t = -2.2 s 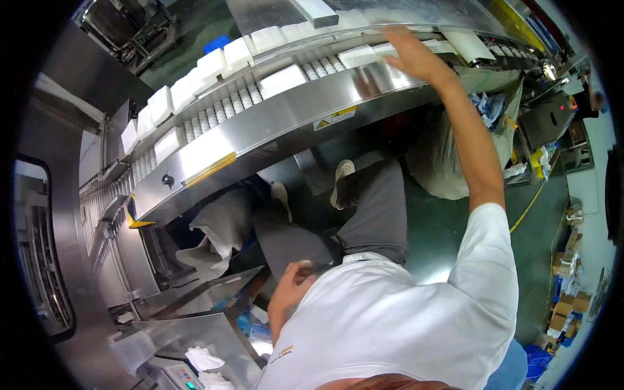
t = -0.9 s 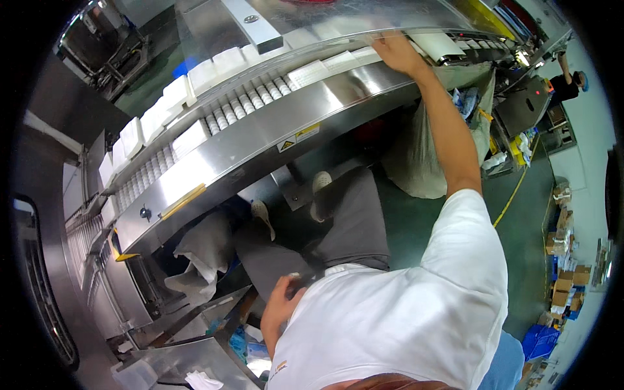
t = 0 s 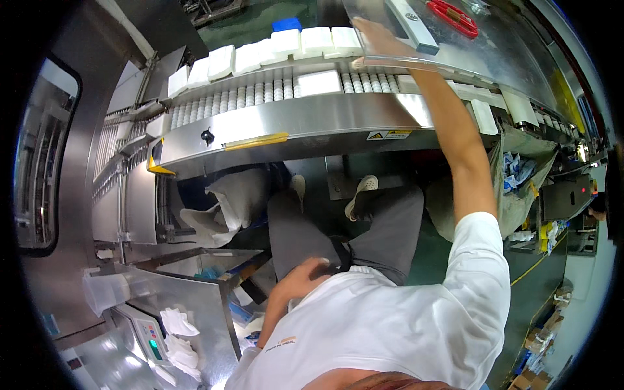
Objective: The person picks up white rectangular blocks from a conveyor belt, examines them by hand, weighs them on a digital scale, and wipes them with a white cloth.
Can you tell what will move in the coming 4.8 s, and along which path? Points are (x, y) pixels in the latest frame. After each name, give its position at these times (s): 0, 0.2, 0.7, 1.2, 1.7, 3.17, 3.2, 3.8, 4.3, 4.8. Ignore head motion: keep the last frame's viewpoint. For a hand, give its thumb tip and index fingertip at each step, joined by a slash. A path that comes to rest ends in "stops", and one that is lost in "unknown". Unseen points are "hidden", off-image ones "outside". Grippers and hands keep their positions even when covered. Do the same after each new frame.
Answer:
white folded wipe stack: (345, 40) (344, 39) (349, 36) (465, 108) hidden (469, 115) stops
white folded wipe stack: hidden hidden hidden hidden hidden hidden hidden hidden (446, 53) (421, 113)
left hand: (328, 278)/(326, 262) (325, 278)/(323, 263) (324, 279)/(324, 265) (324, 279)/(325, 265) (329, 277)/(329, 263) (326, 279)/(327, 267) (325, 280)/(326, 267) (330, 281)/(330, 267) (333, 284)/(335, 269) (342, 261)/(348, 238)
right hand: (359, 60)/(355, 21) (351, 61)/(339, 25) (361, 45)/(352, 28) (476, 124)/(468, 102) (397, 86)/(395, 51) (450, 133)/(447, 108) (450, 136)/(447, 109) (458, 67)/(451, 50) (452, 68)/(443, 41) (435, 133)/(423, 99)

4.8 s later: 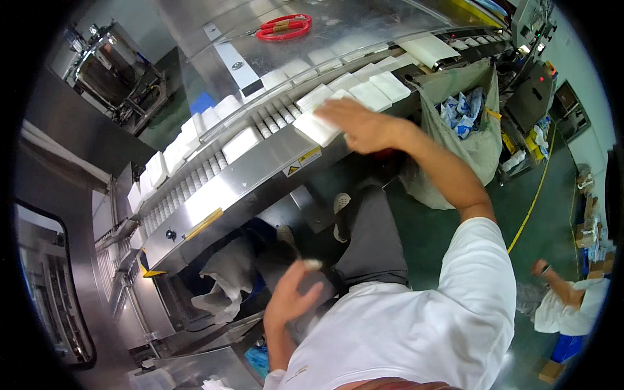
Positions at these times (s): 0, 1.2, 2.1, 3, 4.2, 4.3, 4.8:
white folded wipe stack: hidden hidden (280, 136) (300, 136) hidden hidden hidden
left hand: (320, 287)/(316, 265) (329, 144)/(310, 115) (282, 155)/(271, 128) (321, 152)/(294, 117) (228, 342)/(208, 345) (225, 377)/(209, 385) outside
right hand: (350, 133)/(319, 111) (362, 48)/(354, 39) (292, 148)/(280, 132) (404, 112)/(391, 83) (268, 238)/(249, 234) (261, 258)/(242, 259) (266, 309)/(250, 314)

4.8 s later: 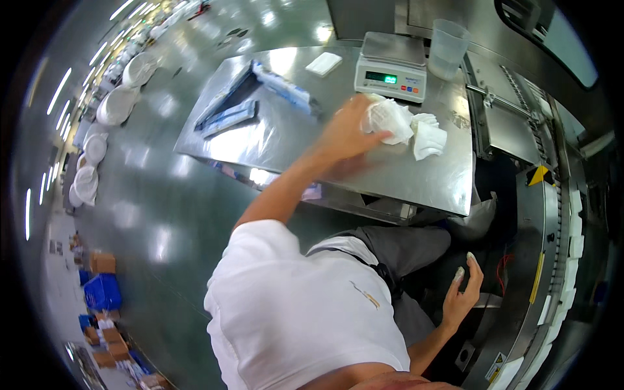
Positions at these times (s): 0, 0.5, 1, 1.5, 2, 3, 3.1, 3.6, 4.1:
large crumpled white wipe pile: (389, 119) (394, 118) (412, 133) hidden hidden (405, 129) stops
small crumpled white wipe pile: (428, 136) (441, 136) (435, 129) hidden hidden (442, 135) (442, 136) (444, 142) (444, 142)
long blue wrapper strip: (256, 70) (256, 70) (256, 70) (256, 70) (256, 70) (256, 70) (256, 70) (240, 68) (269, 3)
short blue wrapper: (230, 118) (230, 118) (230, 118) (230, 118) (230, 118) (230, 118) (230, 118) (229, 101) hidden
left hand: (386, 133)/(367, 98) (365, 128)/(376, 95) (407, 152)/(409, 113) (431, 173)/(439, 142) (445, 174)/(453, 155) (251, 89)/(231, 76) (233, 113)/(212, 100) (219, 92)/(211, 83) (252, 28)/(244, 14)
right hand: (463, 273)/(472, 258) (430, 162)/(462, 130) (411, 147)/(422, 126) (418, 137)/(433, 119) (437, 135)/(452, 126) (450, 149)/(449, 128) (384, 128)/(386, 102) (308, 105)/(311, 99) (276, 75)/(311, 39)

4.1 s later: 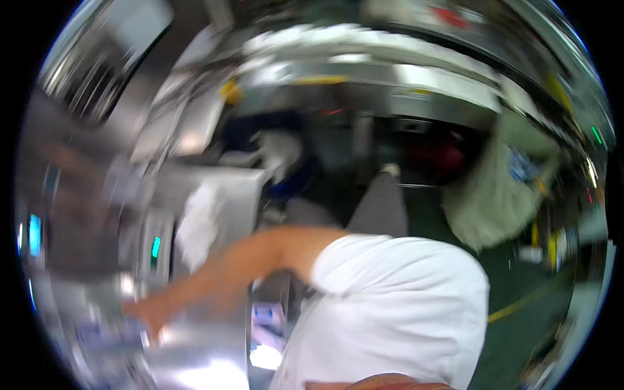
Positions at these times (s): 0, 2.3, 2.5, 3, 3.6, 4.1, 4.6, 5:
long blue wrapper strip: (97, 334) hidden (107, 352) (176, 323) (222, 311) stops
short blue wrapper: hidden hidden outside outside hidden hidden (217, 304) (217, 304)
white folded wipe stack: hidden (199, 309) (186, 272) (210, 257) (284, 214) (355, 169) (366, 152) (371, 163)
right hand: (159, 345)/(127, 309) (206, 302)/(198, 294) (197, 277)/(188, 268) (218, 255)/(204, 259) (305, 227)/(280, 204) (369, 175)/(364, 159) (382, 156)/(379, 143) (385, 161)/(384, 136)

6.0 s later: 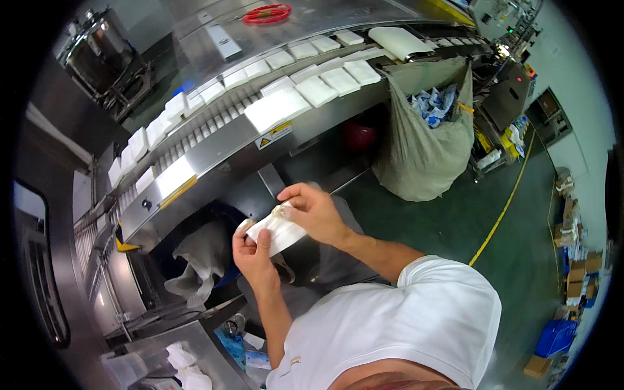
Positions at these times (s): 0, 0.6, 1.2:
white folded wipe stack: (277, 230) (273, 219) (302, 241)
left hand: (264, 230)/(251, 222) (255, 222)/(261, 207) (291, 243)/(262, 210)
right hand: (283, 213)/(280, 199) (278, 232)/(277, 192) (308, 211)/(291, 216)

